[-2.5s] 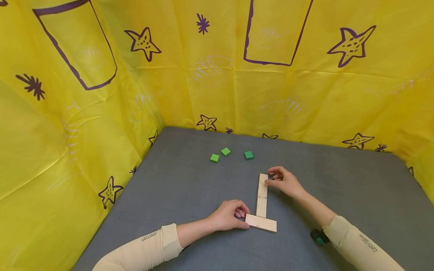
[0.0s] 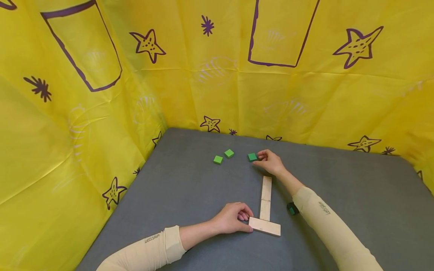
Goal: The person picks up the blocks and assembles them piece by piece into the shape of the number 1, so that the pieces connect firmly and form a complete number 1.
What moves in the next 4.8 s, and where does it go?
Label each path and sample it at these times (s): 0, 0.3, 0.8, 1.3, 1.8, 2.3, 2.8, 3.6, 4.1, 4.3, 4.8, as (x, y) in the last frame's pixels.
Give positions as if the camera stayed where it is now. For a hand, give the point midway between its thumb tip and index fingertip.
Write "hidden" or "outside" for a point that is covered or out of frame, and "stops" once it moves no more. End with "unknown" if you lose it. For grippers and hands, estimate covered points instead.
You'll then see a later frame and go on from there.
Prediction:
dark green square block: (252, 157) (252, 157) (252, 156) (252, 156) (253, 157) (256, 158) (260, 160) (266, 163) (268, 166) stops
right hand: (255, 160) (253, 159) (251, 158) (251, 158) (252, 159) (255, 160) (260, 162) (265, 165) (266, 168) stops

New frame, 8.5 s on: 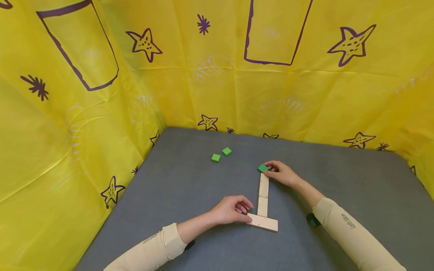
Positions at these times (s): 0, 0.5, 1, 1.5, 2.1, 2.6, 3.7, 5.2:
left hand: (250, 216) (250, 207) (246, 191) (237, 175) (226, 161) (219, 154) (213, 154) (214, 158)

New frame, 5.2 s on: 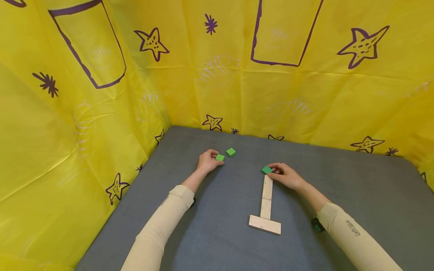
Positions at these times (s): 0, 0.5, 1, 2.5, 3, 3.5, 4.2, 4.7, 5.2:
light green square block: (220, 157) (221, 157) (224, 157) (248, 164) (254, 168) (256, 170) stops
left hand: (218, 159) (218, 158) (223, 158) (246, 166) (253, 169) (255, 172) stops

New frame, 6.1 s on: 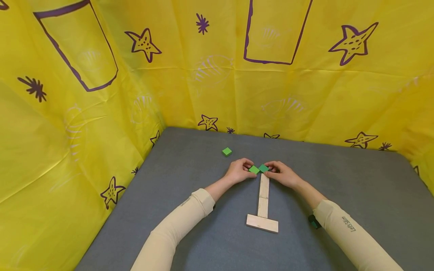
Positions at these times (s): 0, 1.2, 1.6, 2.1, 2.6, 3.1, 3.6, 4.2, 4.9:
left hand: (253, 171) (245, 158) (240, 154) (232, 149) (227, 147) (223, 147) (222, 149) (223, 153) (224, 153)

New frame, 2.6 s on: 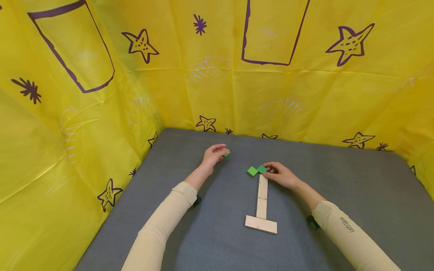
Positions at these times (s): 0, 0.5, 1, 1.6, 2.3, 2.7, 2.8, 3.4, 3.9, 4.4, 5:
light green square block: (227, 153) (227, 153) (227, 153) (225, 152) (226, 152) (225, 152) (225, 152) (227, 152) (229, 154) (232, 157) (235, 162)
left hand: (225, 148) (222, 148) (220, 150) (221, 154) (222, 154) (221, 154) (221, 154) (223, 154) (225, 156) (228, 160) (231, 164)

